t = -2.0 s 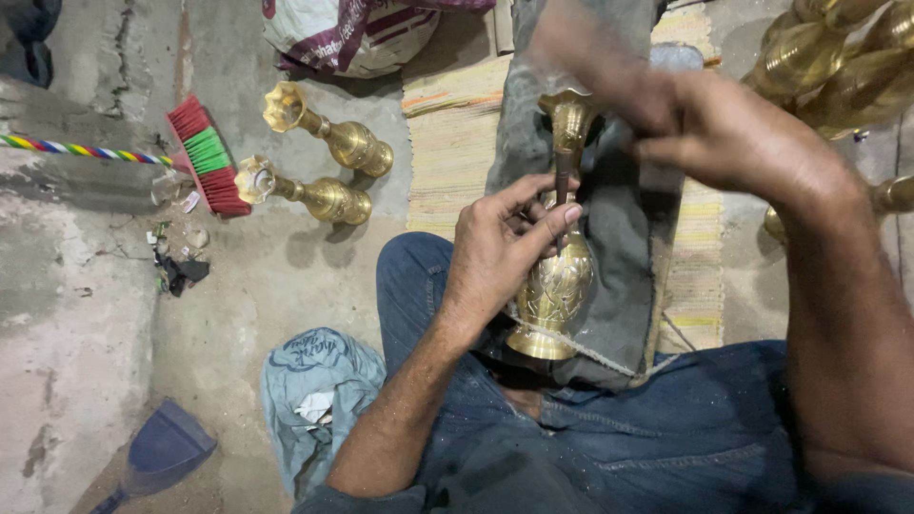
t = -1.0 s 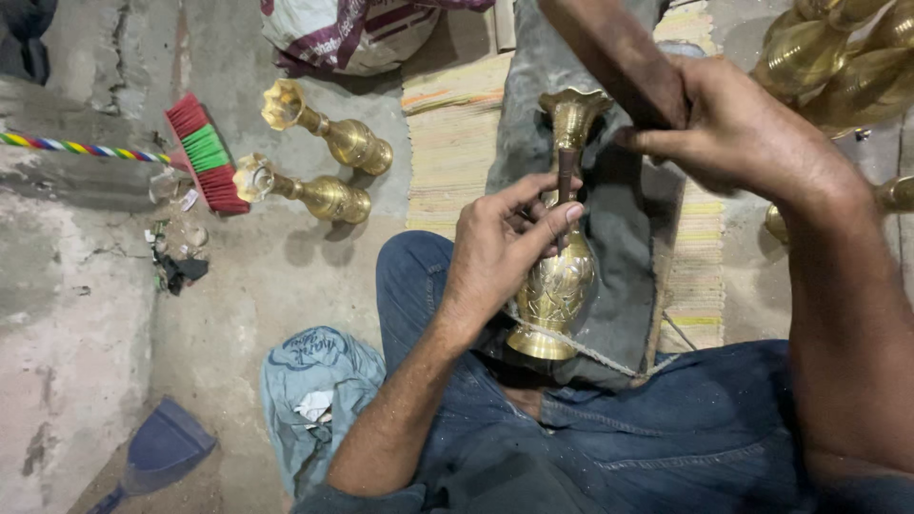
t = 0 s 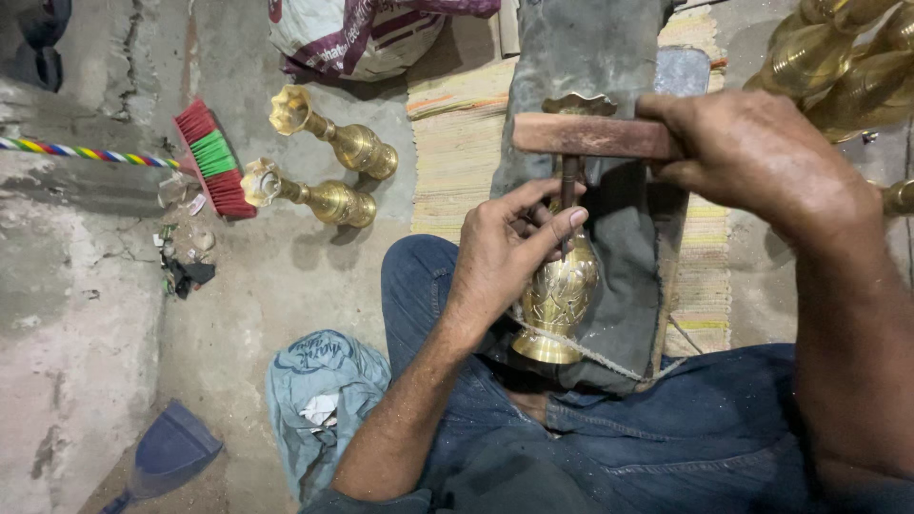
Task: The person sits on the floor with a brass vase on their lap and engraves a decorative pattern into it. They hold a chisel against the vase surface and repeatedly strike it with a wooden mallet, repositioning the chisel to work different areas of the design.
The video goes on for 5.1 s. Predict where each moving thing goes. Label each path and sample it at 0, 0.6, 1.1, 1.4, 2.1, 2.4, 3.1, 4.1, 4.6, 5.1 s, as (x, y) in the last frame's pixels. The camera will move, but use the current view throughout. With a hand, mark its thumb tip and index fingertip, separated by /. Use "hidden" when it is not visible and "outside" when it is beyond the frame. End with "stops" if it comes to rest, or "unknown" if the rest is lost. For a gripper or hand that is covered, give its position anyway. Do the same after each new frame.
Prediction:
wooden mallet stick: (621, 138) (620, 140) (623, 138) (623, 110) (612, 132) (628, 73) (621, 109) (613, 128) (599, 100) (619, 110)
left hand: (579, 223)/(576, 191) (586, 223)/(581, 191) (582, 222)/(576, 191) (580, 217)/(574, 189) (581, 217)/(580, 184) (583, 217)/(586, 183) (583, 217)/(586, 185) (567, 231)/(548, 196) (564, 216)/(553, 188) (572, 217)/(561, 192)
right hand: (658, 164)/(656, 125) (665, 178)/(637, 104) (662, 170)/(667, 135) (654, 148)/(639, 86) (654, 155)/(635, 100) (626, 148)/(630, 101) (643, 160)/(636, 134) (650, 149)/(651, 112) (647, 110)/(648, 74) (658, 130)/(646, 58)

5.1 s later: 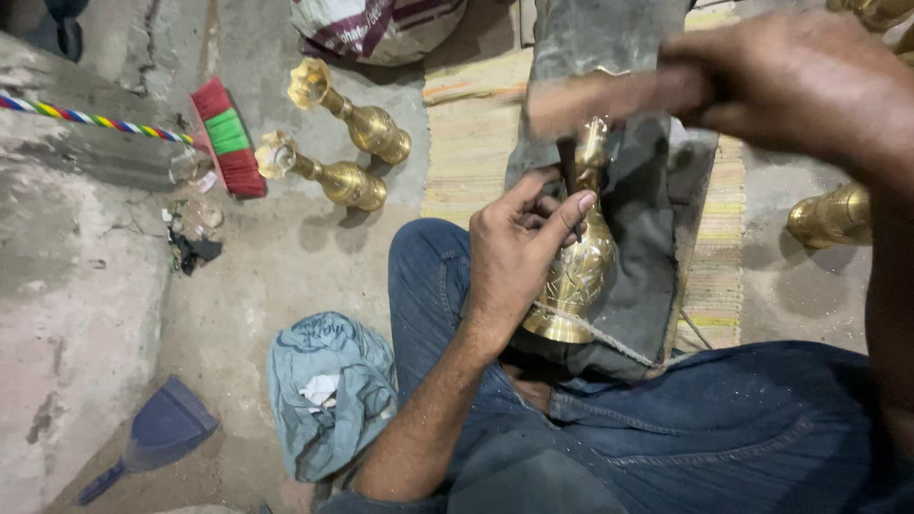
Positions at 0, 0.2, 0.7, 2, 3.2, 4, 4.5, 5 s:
wooden mallet stick: (640, 97) (643, 104) (642, 71) (626, 115) (642, 68) (636, 112) (651, 80) (699, 50)
dark metal chisel: (571, 183) (573, 185) (574, 184) (580, 186) (577, 183) (582, 184) (589, 190) (581, 183)
right hand: (679, 119)/(671, 45) (679, 124)/(676, 69) (676, 126)/(680, 87) (677, 139)/(656, 69) (662, 116)/(677, 85) (701, 129)/(703, 99) (676, 112)/(685, 81) (680, 107)/(695, 53)

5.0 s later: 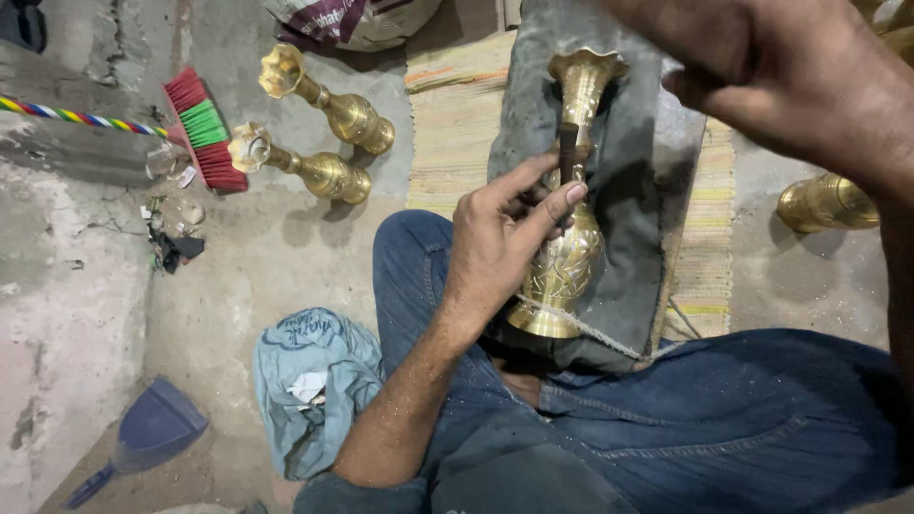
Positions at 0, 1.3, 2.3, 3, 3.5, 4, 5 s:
wooden mallet stick: (685, 29) (633, 104) (674, 37) (633, 107) (628, 66) (622, 136) (629, 156)
dark metal chisel: (566, 171) (569, 175) (563, 177) (566, 177) (491, 182) (567, 207) (573, 215)
left hand: (577, 197)/(568, 158) (580, 201)/(568, 167) (574, 202)/(563, 163) (578, 204)/(562, 172) (509, 197)/(500, 160) (575, 236)/(569, 195) (574, 239)/(581, 198)
right hand: (666, 89)/(681, 32) (696, 128)/(700, 98) (674, 98)/(687, 45) (691, 127)/(688, 76) (667, 103)/(677, 55) (658, 150)/(662, 106) (680, 158)/(696, 124)

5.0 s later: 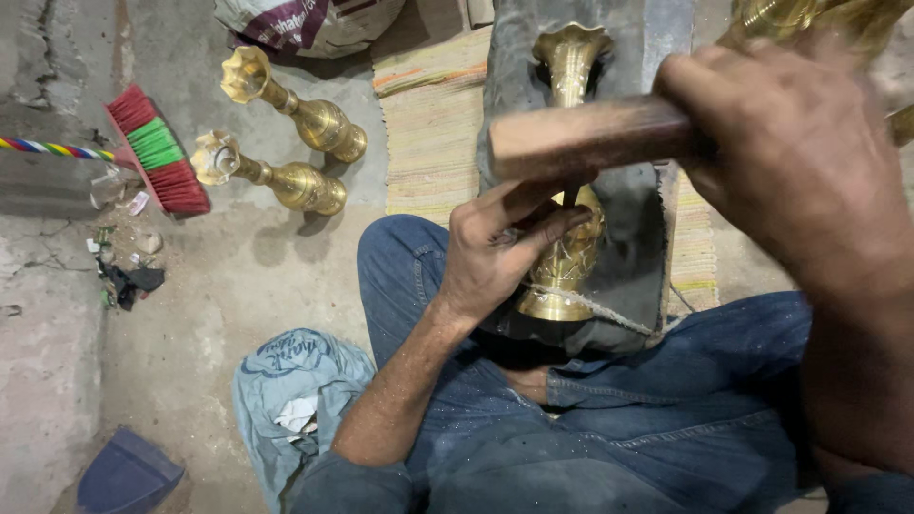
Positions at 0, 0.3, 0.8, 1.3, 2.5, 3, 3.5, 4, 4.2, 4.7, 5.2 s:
wooden mallet stick: (621, 133) (619, 128) (616, 132) (621, 120) (618, 123) (630, 103) (621, 80) (640, 79) (614, 125) (608, 117) (622, 80)
left hand: (572, 223)/(576, 179) (574, 222)/(576, 172) (572, 220)/(569, 184) (573, 217)/(576, 171) (574, 215)/(565, 178) (569, 219)/(571, 169) (568, 219)/(567, 176) stops
right hand: (670, 130)/(687, 93) (672, 130)/(693, 89) (667, 122)/(694, 85) (674, 133)/(694, 89) (665, 121)/(685, 84) (638, 127)/(678, 90) (639, 144)/(664, 103) (655, 94)/(691, 67) (662, 125)/(692, 94) (670, 139)/(689, 91) (657, 140)/(680, 77)

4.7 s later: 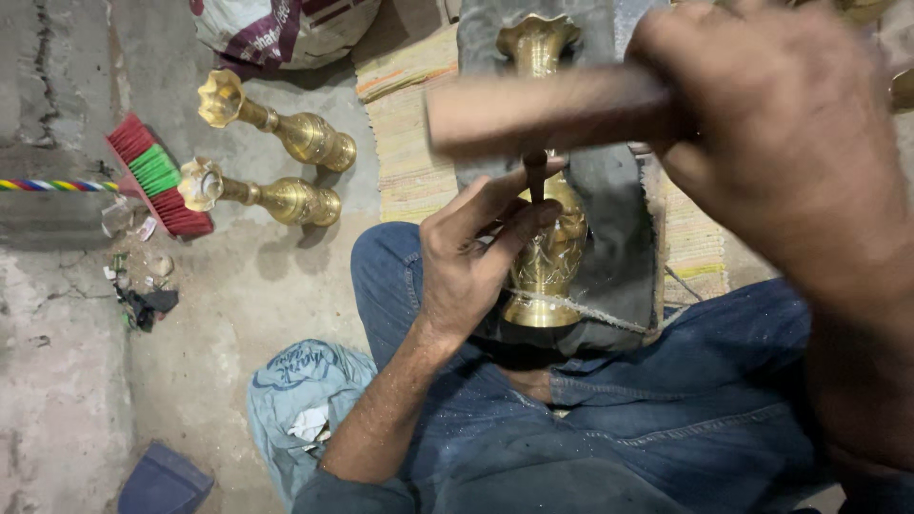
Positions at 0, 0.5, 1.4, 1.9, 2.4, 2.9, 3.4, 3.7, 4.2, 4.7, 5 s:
wooden mallet stick: (578, 110) (592, 69) (600, 114) (593, 80) (536, 195) (582, 142) (627, 76) (632, 98) (646, 125) (662, 105) (668, 82)
dark metal chisel: (537, 186) (540, 184) (500, 189) (515, 189) (403, 192) (459, 167) (562, 161) (567, 165) (570, 178) (573, 166) (573, 165)
left hand: (546, 217)/(538, 172) (546, 220)/(542, 173) (522, 209)/(520, 182) (535, 215)/(523, 169) (426, 194)/(416, 173) (481, 184)/(464, 142) (567, 191)/(573, 151) (564, 196)/(571, 155) (572, 213)/(575, 177) (574, 203)/(574, 164) (572, 199)/(576, 158)
right hand: (648, 127)/(659, 76) (634, 128)/(652, 60) (660, 119)/(670, 78) (631, 110)/(647, 70) (537, 261)/(575, 186) (574, 190)/(599, 145) (634, 139)/(644, 80) (644, 135)/(654, 77) (672, 150)/(680, 105) (664, 137)/(692, 101) (660, 142)/(679, 111)

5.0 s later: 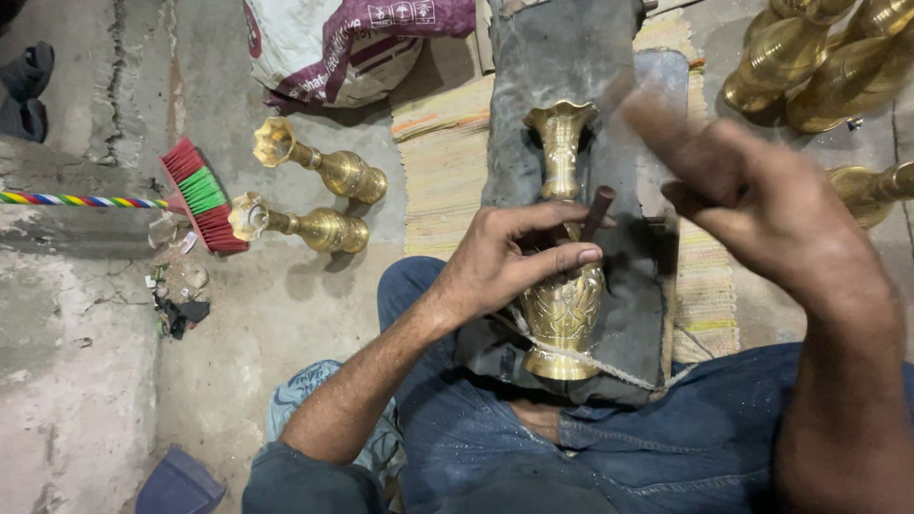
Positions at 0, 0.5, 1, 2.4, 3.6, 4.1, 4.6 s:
wooden mallet stick: (685, 150) (664, 183) (678, 169) (717, 111) (671, 184) (679, 181) (671, 177)
left hand: (590, 257)/(595, 217) (588, 263)/(585, 237) (587, 260)/(595, 220) (585, 258)/(600, 223) (582, 260)/(598, 227) (583, 252)/(595, 221) (583, 251)/(593, 219)
right hand: (676, 205)/(695, 177) (684, 215)/(699, 178) (694, 195)/(705, 169) (675, 186)/(699, 139) (702, 223)/(709, 180) (696, 213)/(701, 155) (704, 219)/(712, 181)

